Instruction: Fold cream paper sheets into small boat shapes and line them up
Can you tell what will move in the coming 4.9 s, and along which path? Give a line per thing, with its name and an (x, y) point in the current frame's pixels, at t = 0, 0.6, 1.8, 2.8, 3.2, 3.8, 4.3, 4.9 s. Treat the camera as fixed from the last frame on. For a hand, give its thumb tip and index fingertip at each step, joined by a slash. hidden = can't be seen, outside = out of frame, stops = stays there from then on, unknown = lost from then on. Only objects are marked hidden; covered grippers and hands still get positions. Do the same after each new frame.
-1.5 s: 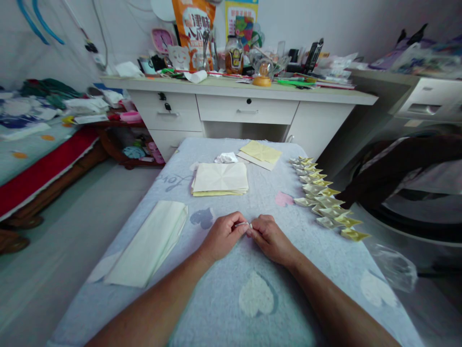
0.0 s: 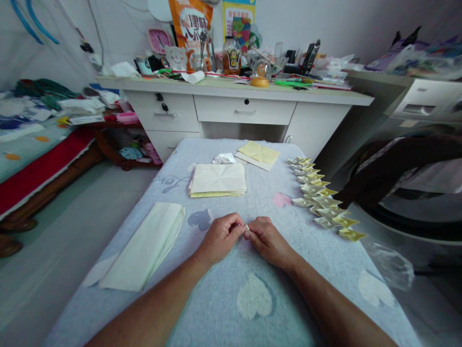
left hand: (246, 226)/(244, 233) (246, 226)/(245, 230) (246, 227)/(246, 232) (246, 226)/(244, 231) (245, 225)/(245, 226) (244, 223)/(245, 224) (243, 223)/(244, 227) (239, 215)/(241, 218)
right hand: (243, 233)/(250, 243) (245, 231)/(253, 241) (243, 234)/(248, 243) (246, 230)/(253, 241) (246, 228)/(254, 240) (248, 228)/(245, 224) (247, 225)/(245, 225) (255, 224)/(248, 221)

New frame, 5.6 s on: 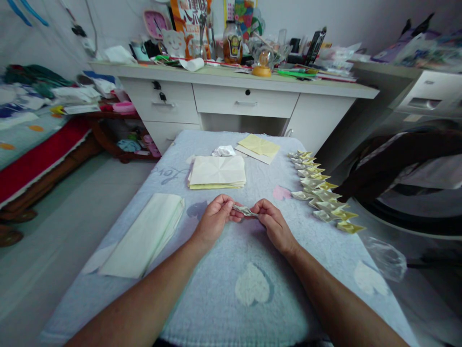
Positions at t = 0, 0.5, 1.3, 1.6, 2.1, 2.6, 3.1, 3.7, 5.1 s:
left hand: (236, 200)/(234, 205) (237, 202)/(236, 207) (243, 215)/(241, 211) (242, 214)/(243, 218) (242, 213)/(242, 218) (243, 216)/(241, 221) (245, 218)/(242, 222) (245, 213)/(243, 212) (250, 227)/(245, 216)
right hand: (259, 216)/(255, 215) (248, 215)/(248, 215) (249, 215)/(250, 220) (247, 218)/(247, 219) (247, 217)/(249, 222) (250, 213)/(251, 222) (248, 216)/(250, 222) (247, 219)/(250, 216) (247, 219)/(250, 216)

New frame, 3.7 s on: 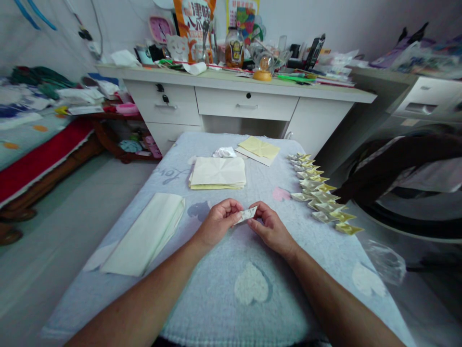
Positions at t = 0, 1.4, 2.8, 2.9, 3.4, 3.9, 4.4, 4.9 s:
left hand: (245, 213)/(243, 212) (250, 227)/(245, 217) (247, 222)/(250, 208) (247, 218)/(246, 207) (249, 219)/(245, 212) (249, 220)/(244, 214) (249, 216)/(249, 205) (248, 215)/(240, 209)

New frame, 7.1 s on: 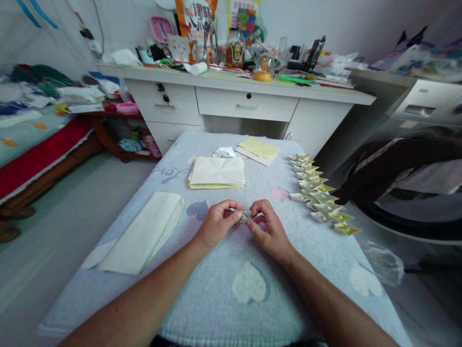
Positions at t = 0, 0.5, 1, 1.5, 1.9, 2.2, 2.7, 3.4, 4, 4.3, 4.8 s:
left hand: (244, 213)/(243, 210) (244, 218)/(246, 212) (245, 215)/(245, 211) (248, 218)/(247, 212) (248, 220)/(247, 212) (248, 220)/(247, 211) (247, 219)/(248, 210) (247, 216)/(246, 209) (246, 217)/(246, 209) (242, 212)/(242, 205) (238, 208)/(238, 201)

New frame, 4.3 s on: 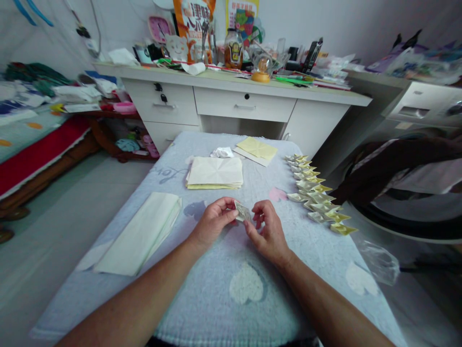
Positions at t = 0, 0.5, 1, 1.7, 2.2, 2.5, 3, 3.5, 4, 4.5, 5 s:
small folded cream paper boat: (243, 212) (238, 207) (243, 206) (316, 176) (310, 176) stops
cream paper sheet with printed markings: (215, 171) (215, 171) (215, 171) (215, 171) (215, 171) (215, 171) (215, 171) (215, 171) (215, 170) (214, 169) (226, 170)
left hand: (240, 212)/(240, 205) (236, 208)/(236, 201) (232, 211)/(231, 196) (234, 212)/(235, 201) (235, 213)/(235, 202) (235, 213)/(236, 203) (221, 202)/(221, 197) (221, 201)/(220, 196) (221, 201)/(221, 196) (222, 200)/(222, 196) (225, 198)/(217, 184)
right hand: (248, 223)/(251, 215) (250, 223)/(244, 221) (259, 213)/(251, 215) (326, 176)/(320, 175) (321, 177)/(315, 177) (325, 173)/(318, 173) (253, 186)/(251, 181) (231, 185)/(229, 181) (231, 182)/(230, 186) (228, 182)/(229, 186) (255, 180)/(256, 184)

